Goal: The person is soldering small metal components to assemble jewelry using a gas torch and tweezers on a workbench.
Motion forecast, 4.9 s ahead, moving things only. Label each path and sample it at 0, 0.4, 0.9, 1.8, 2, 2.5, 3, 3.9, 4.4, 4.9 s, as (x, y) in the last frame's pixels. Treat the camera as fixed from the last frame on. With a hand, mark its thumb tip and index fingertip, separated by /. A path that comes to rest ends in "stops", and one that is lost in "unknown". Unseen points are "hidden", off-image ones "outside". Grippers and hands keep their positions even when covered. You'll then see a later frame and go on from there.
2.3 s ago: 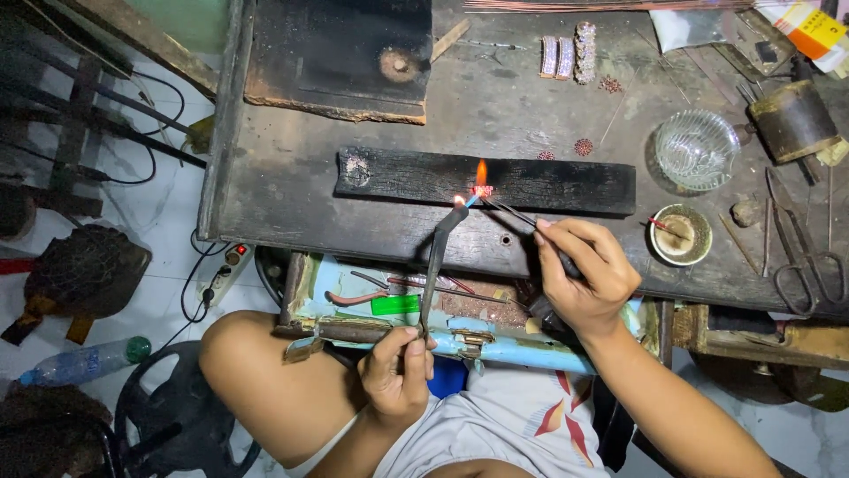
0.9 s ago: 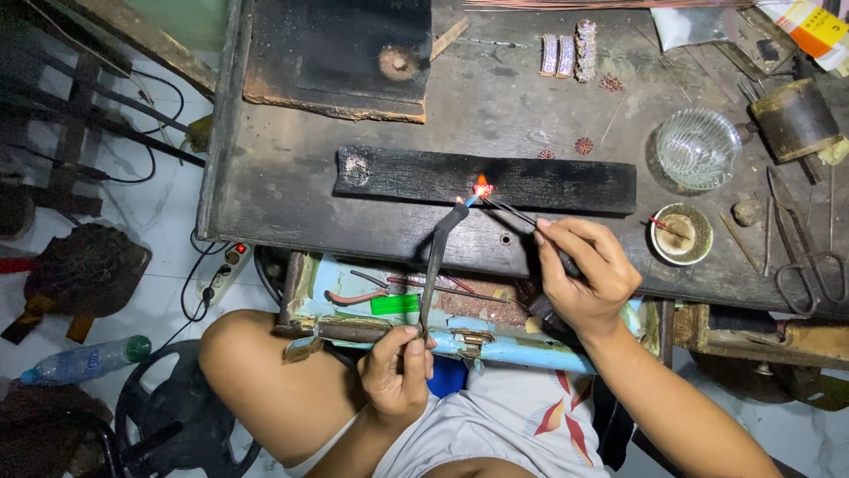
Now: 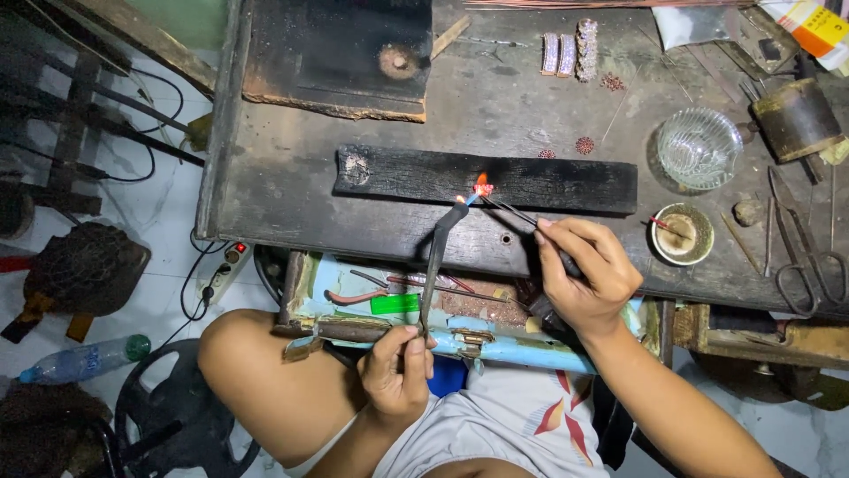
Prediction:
gas torch with bent neck: (428, 281) (421, 279) (423, 281) (290, 273) (141, 302) (100, 79) hidden hidden hidden hidden
metal tweezers: (528, 220) (528, 220) (533, 221) (545, 219) (545, 219) (540, 214) (542, 232) (422, 185) (446, 172) (452, 179)
left hand: (419, 342)/(414, 330) (415, 347)/(403, 332) (416, 345)/(408, 331) (312, 343)/(287, 332) outside (159, 68)/(161, 60) (152, 188)/(143, 165) (403, 187)/(411, 181) (425, 167)/(432, 165) (433, 168)/(437, 167)
right hand: (544, 232)/(548, 223) (542, 233)/(549, 225) (545, 233)/(552, 224) (570, 232)/(573, 224) (566, 231)/(572, 224) (554, 230)/(561, 239) (548, 249)/(563, 267) (552, 333)/(556, 329) (545, 330)/(549, 323) (544, 333)/(546, 327)

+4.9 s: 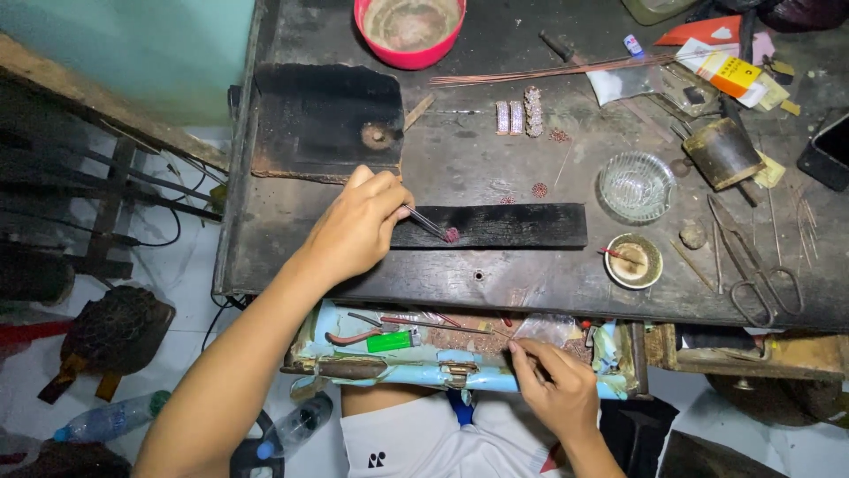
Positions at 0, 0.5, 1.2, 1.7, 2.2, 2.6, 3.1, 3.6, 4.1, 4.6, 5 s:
metal tweezers: (419, 219) (425, 245) (519, 305) (522, 317) (535, 329) (535, 327) (528, 324) (537, 330) (516, 327) (409, 230) (420, 210)
small ornate metal jewelry cluster: (451, 234) (457, 213) (495, 263) (487, 260) (511, 285) (514, 284) (504, 259) (533, 253) (517, 252) (448, 238) (450, 234)
left hand: (402, 212)/(406, 210) (410, 261)/(416, 247) (531, 321)/(517, 324) (534, 334)/(519, 335) (558, 343)/(531, 345) (554, 344)/(532, 343) (535, 349)/(526, 343) (534, 352)/(540, 345) (514, 340)/(514, 324) (388, 225)/(395, 223) (404, 198)/(410, 200)
right hand: (518, 351)/(519, 344) (521, 355)/(521, 348) (545, 352)/(547, 329) (555, 368)/(564, 347) (557, 368)/(567, 345) (554, 368)/(564, 346) (555, 384)/(571, 365) (548, 417)/(571, 402) (524, 389)/(539, 372) (544, 354)/(548, 345) (511, 408)/(513, 378)

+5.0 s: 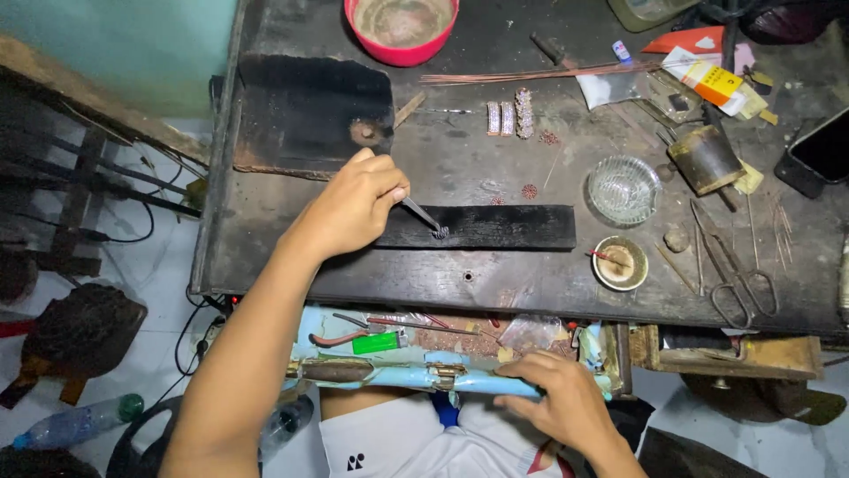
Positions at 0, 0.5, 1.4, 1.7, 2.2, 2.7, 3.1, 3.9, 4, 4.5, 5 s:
metal tweezers: (413, 207) (414, 211) (407, 230) (409, 229) (398, 220) (394, 223) (397, 227) (402, 230) stops
light blue tool drawer: (451, 352) (453, 387) (441, 383) stops
left hand: (397, 194)/(402, 197) (398, 207)/(400, 203) (391, 228)/(401, 219) (392, 230)/(400, 222) (378, 220)/(386, 216) (373, 221)/(378, 226) (373, 225)/(379, 227) (383, 231)/(386, 226) (384, 230)/(387, 226) (391, 234)/(394, 228) (388, 237)/(391, 231)
right hand: (499, 406)/(501, 376) (522, 458)/(512, 437) (418, 427)/(439, 414) (416, 429)/(437, 412) (421, 437)/(432, 417) (424, 443)/(428, 422) (422, 451)/(425, 428) (430, 455)/(431, 429) stops

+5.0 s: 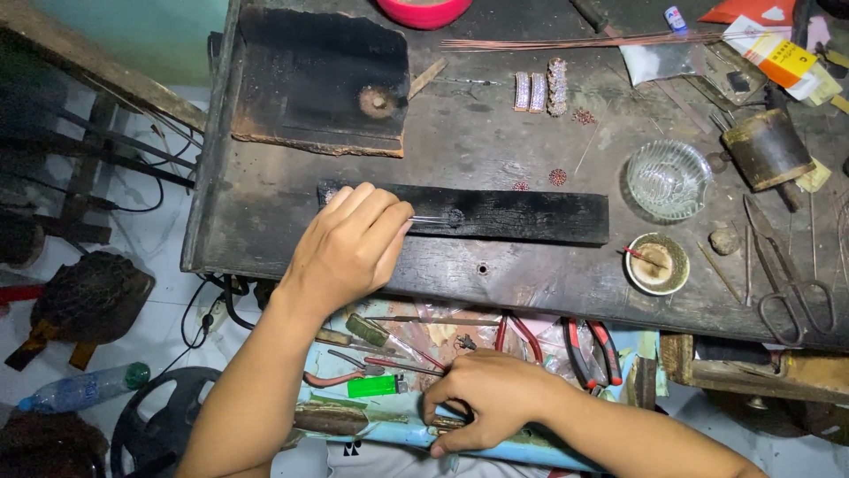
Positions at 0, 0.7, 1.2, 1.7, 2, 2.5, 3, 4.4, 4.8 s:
metal tweezers: (421, 219) (422, 225) (418, 215) (442, 251) (442, 267) (445, 274) (421, 204) (427, 217) (427, 237)
small ornate metal jewelry cluster: (455, 216) (455, 219) (459, 207) (486, 215) (484, 239) (491, 250) (461, 164) (457, 219) (460, 217)
left hand: (404, 221)/(408, 214) (406, 227)/(408, 221) (396, 219)/(401, 218) (419, 257)/(420, 270) (422, 280)/(420, 293) (425, 288)/(426, 298) (403, 217)/(395, 222) (410, 233)/(410, 221) (418, 246)/(420, 238)

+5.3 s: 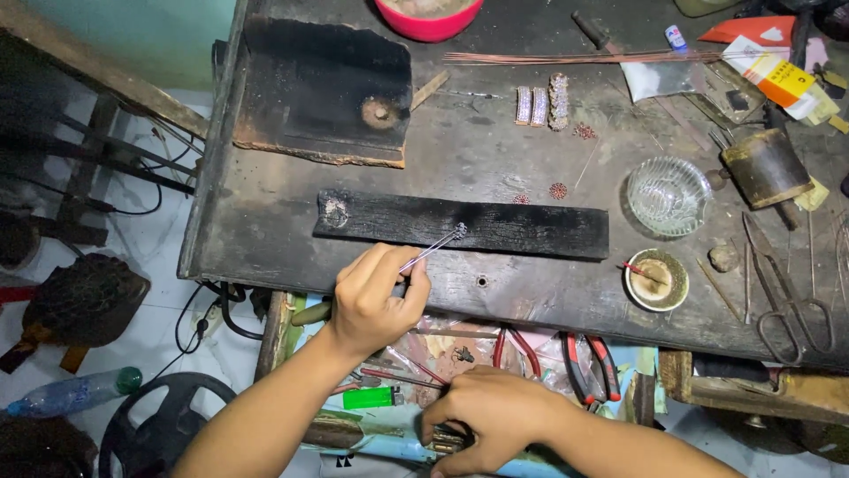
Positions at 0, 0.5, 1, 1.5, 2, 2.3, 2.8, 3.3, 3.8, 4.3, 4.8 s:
metal tweezers: (426, 254) (422, 242) (414, 234) (420, 220) (424, 217) (424, 217) (418, 220) (423, 222) (426, 227) (415, 221) (421, 221)
left hand: (416, 262)/(418, 254) (402, 252)/(409, 240) (393, 242)/(403, 229) (394, 220)/(409, 209) (400, 215)/(413, 205) (400, 216)/(412, 207) (389, 221)/(405, 212) (396, 222)/(410, 211) (399, 231)/(416, 219) (388, 218)/(403, 207) (392, 216)/(408, 204)

